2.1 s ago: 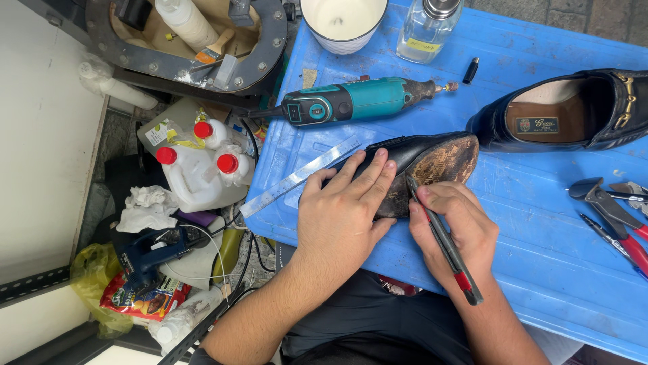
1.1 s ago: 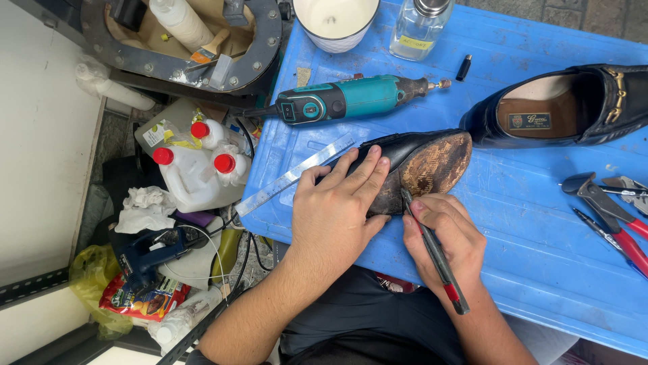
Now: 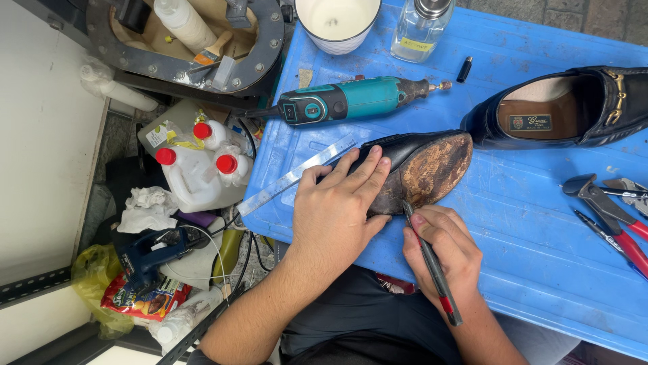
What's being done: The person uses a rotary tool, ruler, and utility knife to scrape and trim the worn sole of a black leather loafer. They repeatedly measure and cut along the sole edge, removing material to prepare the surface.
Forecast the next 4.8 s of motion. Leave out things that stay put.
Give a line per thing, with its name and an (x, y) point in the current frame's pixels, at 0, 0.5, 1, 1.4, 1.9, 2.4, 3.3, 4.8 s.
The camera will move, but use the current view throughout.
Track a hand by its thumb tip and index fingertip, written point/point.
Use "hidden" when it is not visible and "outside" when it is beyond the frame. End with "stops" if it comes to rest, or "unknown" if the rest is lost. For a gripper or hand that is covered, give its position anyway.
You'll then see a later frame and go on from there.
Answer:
black loafer with worn brown sole: (388, 178) (387, 178) (386, 177) (385, 175) (390, 189) (404, 192) stops
gray and red utility knife: (432, 264) (431, 270) (434, 276) (463, 287) (505, 269) (492, 239) (497, 227) (485, 238)
left hand: (384, 220)/(385, 159) (384, 221)/(384, 158) (384, 220)/(383, 157) (385, 217)/(383, 151) (376, 231)/(391, 169) (394, 234)/(405, 173) (395, 234)/(408, 167) (400, 233)/(411, 166)
right hand: (402, 228)/(414, 226) (403, 235)/(415, 234) (404, 241)/(415, 240) (430, 249)/(443, 243) (477, 244)/(482, 226) (459, 223)/(466, 204) (494, 226)/(487, 204) (437, 219)/(441, 196)

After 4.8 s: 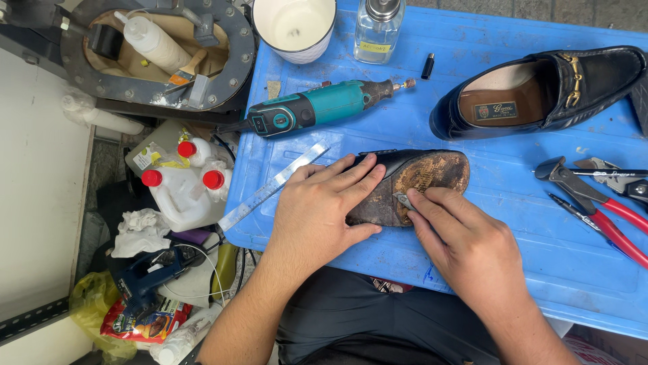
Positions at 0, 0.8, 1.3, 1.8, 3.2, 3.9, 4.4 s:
right hand: (411, 217)/(411, 194) (415, 221)/(410, 197) (417, 224)/(412, 202) (420, 228)/(411, 201) (417, 225)/(410, 203) (424, 231)/(411, 207) (413, 221)/(412, 197)

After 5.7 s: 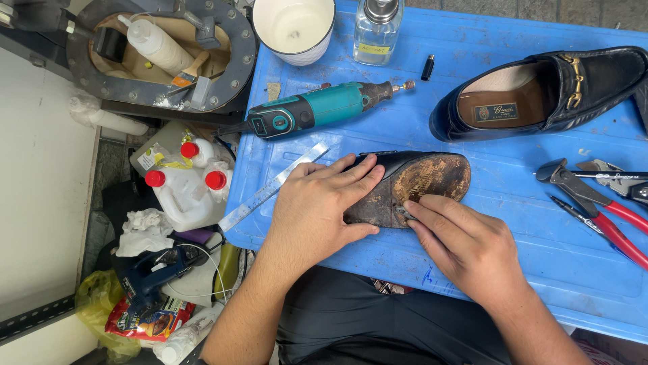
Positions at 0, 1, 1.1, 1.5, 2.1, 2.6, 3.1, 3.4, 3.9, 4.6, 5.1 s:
gray and red utility knife: (458, 236) (453, 239) (453, 238) (457, 236) (458, 237) (456, 230) (460, 223) (461, 219) (520, 260) (440, 268) (425, 273)
left hand: (373, 235)/(380, 168) (374, 234)/(380, 169) (375, 234)/(381, 169) (374, 234)/(380, 169) (376, 236)/(380, 169) (382, 231)/(384, 169) (389, 223)/(399, 204) (396, 208)/(394, 200) (403, 199)/(397, 193) stops
right hand: (413, 226)/(411, 203) (411, 222)/(410, 198) (411, 222)/(409, 198) (412, 225)/(410, 203) (412, 227)/(410, 206) (420, 219)/(425, 195) (426, 209)/(430, 184) (461, 214)/(471, 191) (500, 254)/(496, 229) (414, 234)/(423, 225) (402, 233)/(414, 230)

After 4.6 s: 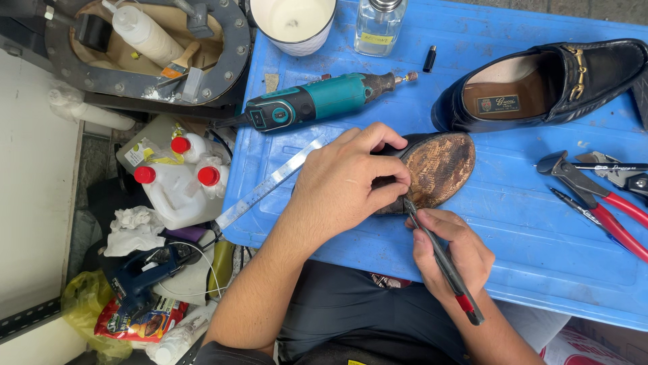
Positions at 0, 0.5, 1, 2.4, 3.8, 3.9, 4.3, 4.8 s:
gray and red utility knife: (441, 260) (427, 265) (421, 267) (422, 276) (511, 238) (493, 225) (476, 230) (470, 227)
left hand: (406, 190)/(402, 182) (406, 190)/(402, 182) (405, 189)/(401, 181) (408, 194)/(400, 182) (393, 205)/(398, 194) (394, 206)/(396, 195) (384, 234)/(399, 176) (384, 230)/(412, 155)
right hand: (415, 226)/(425, 217) (403, 226)/(416, 222) (401, 233)/(413, 232) (405, 241)/(414, 238) (482, 218)/(497, 198) (486, 217)/(498, 190) (452, 223)/(461, 202) (426, 219)/(428, 197)

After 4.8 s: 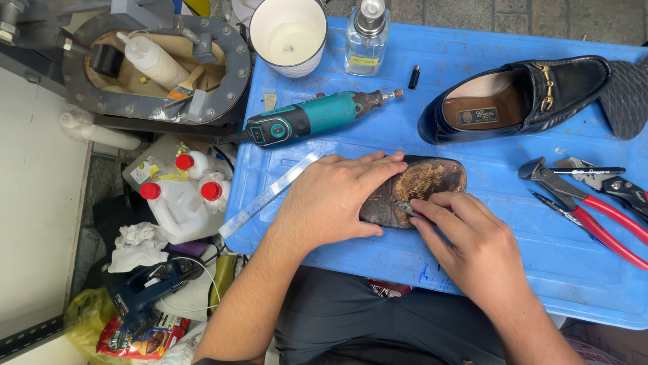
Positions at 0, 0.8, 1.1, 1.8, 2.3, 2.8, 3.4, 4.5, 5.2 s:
gray and red utility knife: (456, 230) (458, 231) (460, 231) (454, 230) (458, 230) (456, 228) (460, 229) (463, 207) (456, 216)
left hand: (377, 235)/(401, 164) (376, 235)/(399, 168) (377, 236)/(401, 169) (376, 235)/(400, 169) (376, 237)/(401, 168) (377, 234)/(392, 181) (378, 236)/(386, 195) (387, 206)/(381, 204) (391, 194)/(384, 190)
right hand: (415, 224)/(417, 203) (417, 225)/(413, 205) (422, 228)/(414, 206) (417, 224)/(412, 205) (424, 229)/(412, 209) (416, 220)/(416, 201) (424, 226)/(417, 208) (425, 204)/(427, 183) (410, 215)/(409, 199)

